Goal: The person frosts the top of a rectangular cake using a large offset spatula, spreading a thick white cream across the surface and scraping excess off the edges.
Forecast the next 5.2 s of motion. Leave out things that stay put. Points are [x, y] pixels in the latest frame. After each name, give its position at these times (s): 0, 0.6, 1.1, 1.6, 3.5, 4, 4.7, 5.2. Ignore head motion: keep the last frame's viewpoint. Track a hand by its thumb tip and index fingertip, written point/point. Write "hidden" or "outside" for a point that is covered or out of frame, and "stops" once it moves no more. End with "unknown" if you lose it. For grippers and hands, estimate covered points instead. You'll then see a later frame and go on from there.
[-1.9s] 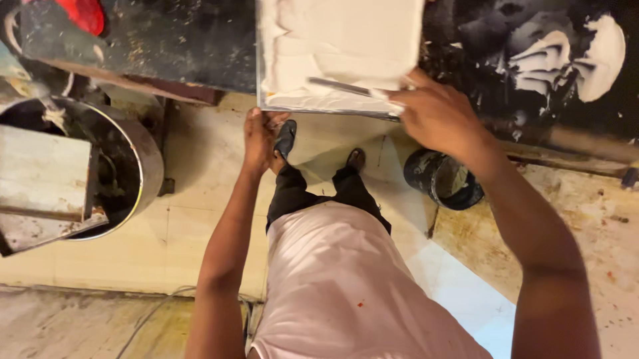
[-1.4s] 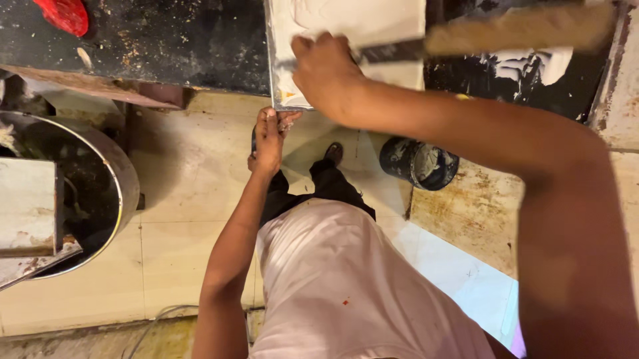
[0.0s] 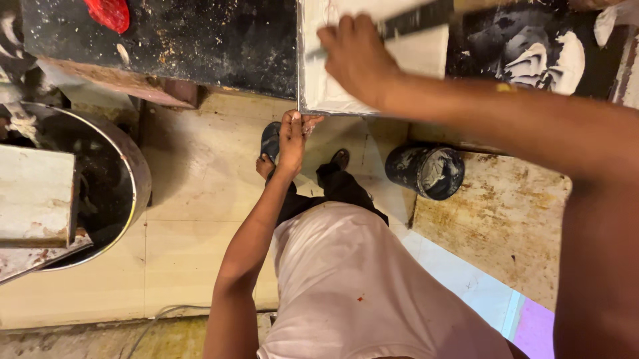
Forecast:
long icing spatula with wooden handle: [409, 22] [486, 64] [565, 121] [565, 121] outside [448, 94] [506, 129] [554, 150]
left hand: [296, 114]/[303, 117] [296, 111]/[305, 112] [322, 120]/[329, 116] [312, 119]/[320, 114] [264, 27]/[268, 20] outside [301, 56]/[292, 61] [379, 114]/[385, 112]
right hand: [356, 64]/[359, 56] [388, 84]/[378, 77] [553, 132]/[556, 129] [563, 127]/[559, 126] [340, 5]/[342, 7] [423, 102]/[413, 90] [488, 125]/[494, 114] [546, 150]/[548, 147]

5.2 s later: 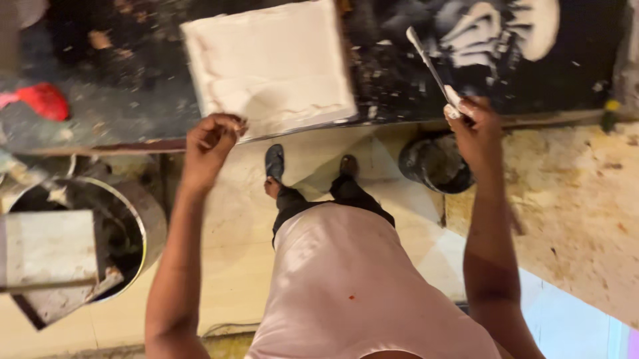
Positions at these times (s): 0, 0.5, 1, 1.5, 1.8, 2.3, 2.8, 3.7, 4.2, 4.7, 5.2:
long icing spatula with wooden handle: [457, 108] [507, 163] [568, 98] [485, 122] [507, 96] [542, 110] [524, 90] [276, 91] [212, 88] [221, 70] [153, 58]
left hand: [234, 132]/[237, 129] [458, 75]/[482, 55] [437, 119]/[465, 99] [264, 184]/[245, 174] [149, 180]/[157, 179] [186, 180]/[191, 169] [173, 171]/[199, 163] [87, 179]/[104, 177] [122, 181]/[131, 178] [136, 191]/[141, 190] [139, 202]/[142, 202]
right hand: [446, 110]/[452, 106] [502, 181]/[508, 172] [560, 116]/[569, 105] [488, 130]/[483, 134] [503, 109]/[507, 106] [540, 125]/[540, 118] [518, 105]/[520, 102] [228, 124]/[206, 123] [181, 148]/[173, 136] [186, 139]/[187, 130] [163, 95]/[163, 92]

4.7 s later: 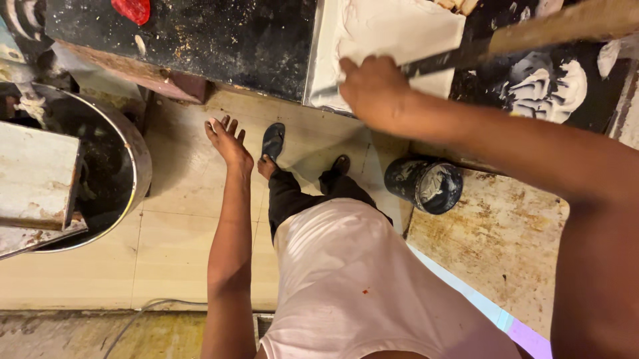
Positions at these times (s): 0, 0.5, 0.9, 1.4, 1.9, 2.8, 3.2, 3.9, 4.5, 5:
rectangular white frosted cake on a board: [387, 42] [387, 42] [387, 42] [387, 42] [387, 42] [387, 42] [387, 42] [387, 42] [386, 69] [380, 72]
long icing spatula with wooden handle: [449, 60] [377, 17] [390, 18] [479, 60] [566, 157] [533, 187] [524, 185] [501, 180] [520, 177] [542, 173]
left hand: [213, 120]/[206, 120] [212, 132]/[203, 133] [211, 161]/[202, 162] [227, 169]/[216, 170] [323, 131]/[326, 132] [498, 174]/[511, 161] [310, 133]/[310, 131] [304, 105]/[320, 108] [299, 112]/[313, 104] [290, 110]/[303, 97]
right hand: [364, 100]/[362, 92] [362, 52]/[358, 48] [346, 84]/[352, 78] [408, 112]/[412, 104] [558, 162]/[555, 159] [523, 197]/[517, 188] [514, 204]/[529, 187] [495, 189]/[507, 178] [509, 186]/[515, 180] [533, 178]/[536, 173]

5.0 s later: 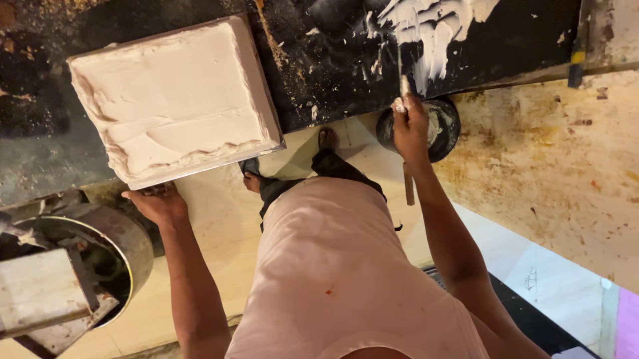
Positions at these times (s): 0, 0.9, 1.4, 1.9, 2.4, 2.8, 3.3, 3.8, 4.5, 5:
rectangular white frosted cake on a board: [176, 102] [175, 99] [171, 101] [171, 101] [171, 101] [171, 101] [159, 105] [136, 131] [85, 123] [81, 126]
long icing spatula with wooden handle: [403, 92] [267, 78] [242, 118] [359, 50] [358, 63] [328, 59] [320, 62] [290, 115] [234, 86] [212, 102]
left hand: [122, 193]/[133, 169] [148, 185]/[161, 174] [170, 180]/[187, 182] [308, 122]/[313, 132] [300, 141]/[303, 145] [291, 141]/[293, 140] [83, 194]/[120, 173] [113, 211]/[142, 186] [118, 208]/[160, 190] [124, 205]/[166, 188]
right hand: [396, 105]/[398, 96] [279, 101]/[277, 91] [267, 143]/[258, 133] [374, 41]/[374, 31] [494, 5]/outside [320, 94]/[314, 90] [308, 92]/[307, 81] [293, 143]/[291, 141] [250, 116]/[244, 97] [238, 138]/[227, 118]

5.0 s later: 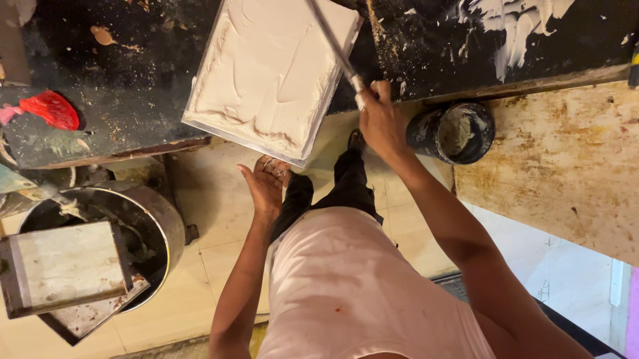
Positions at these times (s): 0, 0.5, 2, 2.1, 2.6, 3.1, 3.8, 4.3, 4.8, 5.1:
rectangular white frosted cake on a board: [274, 72] [274, 72] [274, 72] [274, 72] [254, 89] [245, 95] [242, 95] [248, 89] [245, 87] [250, 77]
long icing spatula with wooden handle: [349, 72] [353, 82] [464, 30] [465, 27] [445, 28] [430, 34] [318, 28] [315, 36] [310, 85] [317, 127]
left hand: [236, 166]/[271, 156] [301, 173]/[302, 165] [328, 152]/[335, 140] [295, 170]/[301, 153] [225, 169]/[231, 154] [265, 158]/[281, 150] [241, 185]/[250, 170] [244, 185]/[252, 168] [243, 183]/[252, 168] [248, 196]/[242, 192]
right hand: [366, 110]/[360, 90] [371, 127]/[361, 120] [444, 58]/[442, 46] [448, 46]/[447, 37] [434, 53]/[436, 39] [427, 56]/[420, 47] [331, 50]/[321, 28] [333, 57]/[322, 38] [338, 100]/[320, 87] [348, 132]/[332, 123]

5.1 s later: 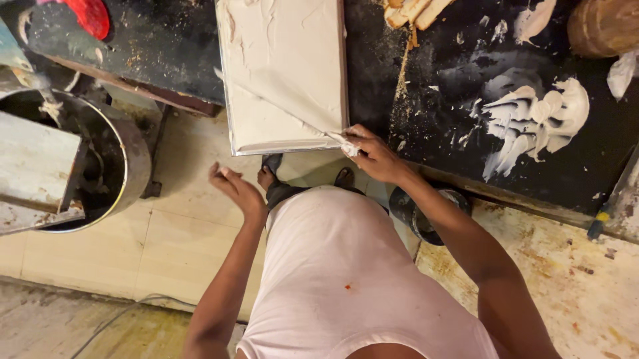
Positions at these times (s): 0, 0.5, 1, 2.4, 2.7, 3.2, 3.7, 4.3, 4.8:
rectangular white frosted cake on a board: [284, 70] [284, 70] [284, 70] [276, 89] [292, 94] [289, 92] [289, 90] [313, 71] [313, 71]
long icing spatula with wooden handle: [324, 134] [463, 92] [492, 150] [431, 91] [400, 89] [397, 93] [369, 109] [429, 129] [500, 137]
left hand: [232, 166]/[228, 161] [404, 143]/[408, 144] [400, 172]/[401, 173] [205, 120]/[227, 121] [213, 121]/[232, 123] [217, 137]/[235, 136] [215, 135]/[233, 131] [311, 155]/[299, 129] [402, 176]/[403, 178]
right hand: [349, 152]/[339, 137] [451, 107]/[450, 96] outside [426, 106]/[424, 90] [407, 116]/[406, 90] [404, 118]/[402, 94] [389, 144]/[380, 121] [419, 142]/[414, 138] [526, 143]/[548, 133]

